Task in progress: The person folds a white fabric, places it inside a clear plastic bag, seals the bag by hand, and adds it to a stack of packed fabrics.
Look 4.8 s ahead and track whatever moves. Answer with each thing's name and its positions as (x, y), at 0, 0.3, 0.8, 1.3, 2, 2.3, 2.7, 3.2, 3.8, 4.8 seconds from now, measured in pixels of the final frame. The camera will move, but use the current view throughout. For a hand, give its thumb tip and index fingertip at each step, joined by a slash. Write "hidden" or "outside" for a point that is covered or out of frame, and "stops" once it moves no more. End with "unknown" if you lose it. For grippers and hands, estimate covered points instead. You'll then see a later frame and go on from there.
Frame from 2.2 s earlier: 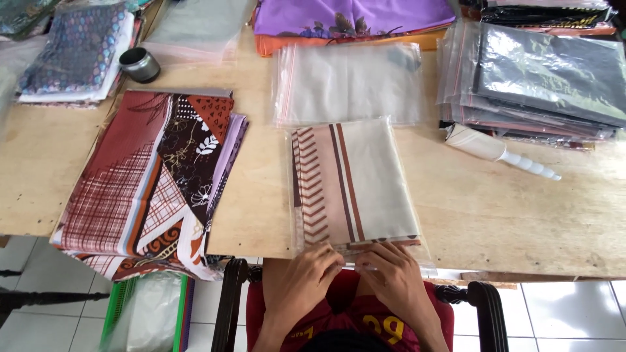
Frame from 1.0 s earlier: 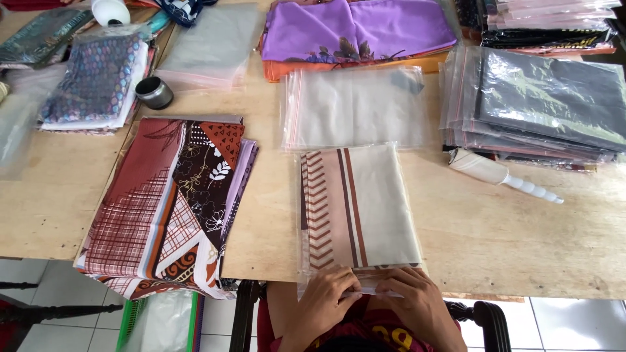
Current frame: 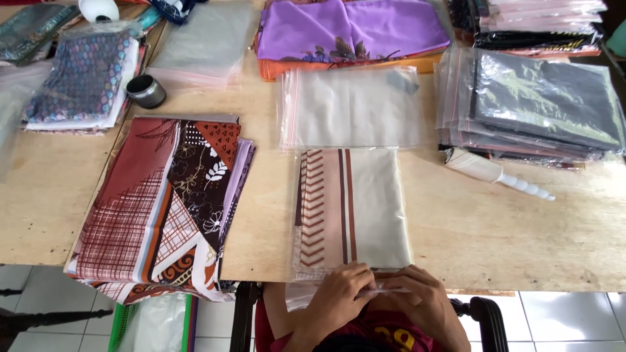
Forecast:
left hand: (376, 295)/(369, 292) (376, 291)/(370, 292) (383, 285)/(379, 284) (392, 287)/(389, 286) (401, 288)/(398, 283) (400, 288)/(398, 283) (386, 285)/(382, 282) (387, 290)/(382, 288) (377, 292)/(374, 290) (349, 297)/(347, 294)
right hand: (383, 294)/(382, 288) (395, 294)/(395, 288) (402, 288)/(403, 284) (405, 291)/(407, 283) (403, 290)/(401, 286) (402, 291)/(400, 285) (400, 285)/(400, 284) (394, 289)/(395, 285) (409, 288)/(410, 286) (425, 286)/(427, 289)

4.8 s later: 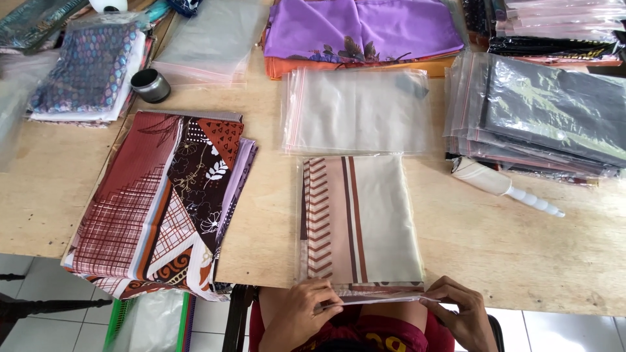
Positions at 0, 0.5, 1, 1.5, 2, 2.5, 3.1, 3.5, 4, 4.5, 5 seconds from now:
left hand: (343, 309)/(341, 306) (311, 280)/(312, 281) (331, 307)/(322, 302) (365, 253)/(353, 213) (360, 249)/(353, 211) (364, 254)/(346, 214) (364, 252)/(346, 219) (366, 253)/(343, 213) (403, 283)/(406, 251) (399, 332)/(441, 287) (414, 318)/(441, 305)
right hand: (422, 302)/(423, 305) (425, 276)/(423, 274) (429, 289)/(422, 289) (356, 264)/(361, 224) (353, 255)/(354, 221) (349, 231)/(351, 199) (331, 206)/(326, 173) (323, 196)/(308, 175) (325, 194)/(311, 174) (332, 200)/(317, 174) (333, 200)/(317, 174)

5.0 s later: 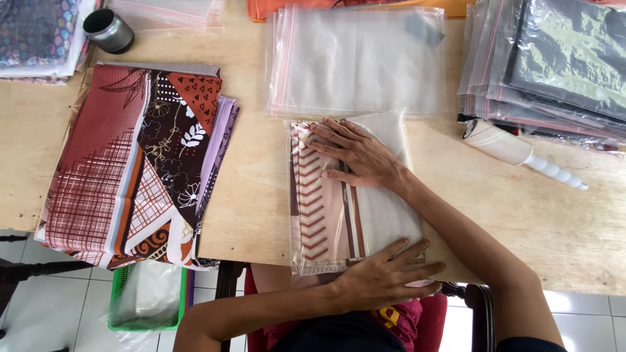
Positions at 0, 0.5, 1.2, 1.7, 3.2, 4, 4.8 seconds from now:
left hand: (410, 297)/(440, 287) (414, 299)/(438, 269) (352, 156)/(353, 114) (333, 143)/(349, 130) (396, 158)/(414, 141) (398, 164)/(413, 142) (383, 240)/(404, 206)
right hand: (325, 172)/(307, 142) (332, 165)/(316, 133) (352, 145)/(340, 120) (315, 209)/(299, 171) (383, 228)/(370, 186) (384, 318)/(362, 259) (410, 302)/(406, 296)

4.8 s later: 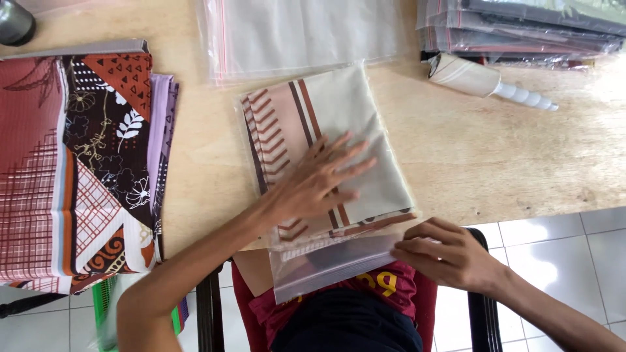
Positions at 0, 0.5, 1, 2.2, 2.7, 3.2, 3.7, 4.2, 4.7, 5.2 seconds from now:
cream and pink striped fabric in clear zip bag: (326, 168) (334, 173) (370, 124) (395, 95) (361, 195) (328, 171) (328, 165) (315, 181) (306, 174) (326, 182)
left hand: (358, 197)/(376, 158) (277, 207)/(292, 202) (288, 211)/(282, 220) (231, 228)/(212, 233) (264, 212)/(241, 193) (231, 153)/(221, 151) (238, 151)/(223, 157) (228, 150)/(212, 143) (215, 149)/(202, 110) (363, 91)/(385, 61)
right hand: (397, 257)/(392, 252) (432, 146)/(429, 157) outside (507, 49)/(496, 49) (457, 151)/(460, 130) (418, 142)/(425, 144) (406, 134)/(417, 110) (416, 177)/(425, 154) (336, 119)/(347, 115) (362, 240)/(369, 249)

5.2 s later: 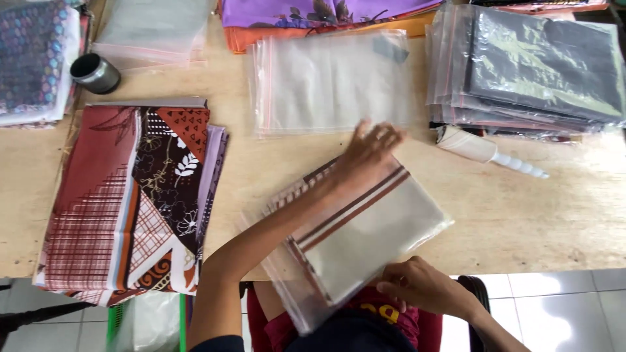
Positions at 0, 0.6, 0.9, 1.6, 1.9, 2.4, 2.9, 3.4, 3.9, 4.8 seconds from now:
cream and pink striped fabric in clear zip bag: (349, 230) (344, 233) (350, 238) (402, 227) (508, 168) outside (571, 40) (569, 33) (571, 36) outside
left hand: (383, 156)/(402, 137) (258, 230)/(241, 220) (259, 217)/(243, 201) (296, 211)/(307, 211) (354, 141)/(368, 143) outside (470, 41)/(453, 16) (460, 48)/(443, 32) (473, 49)/(442, 27) (612, 13)/outside
right hand: (378, 283)/(383, 291) (395, 188)/(404, 189) (415, 210)/(415, 214) (476, 212)/(472, 209) (574, 167)/(572, 163) outside (622, 60)/outside (615, 53)/(625, 59) (624, 54)/outside outside

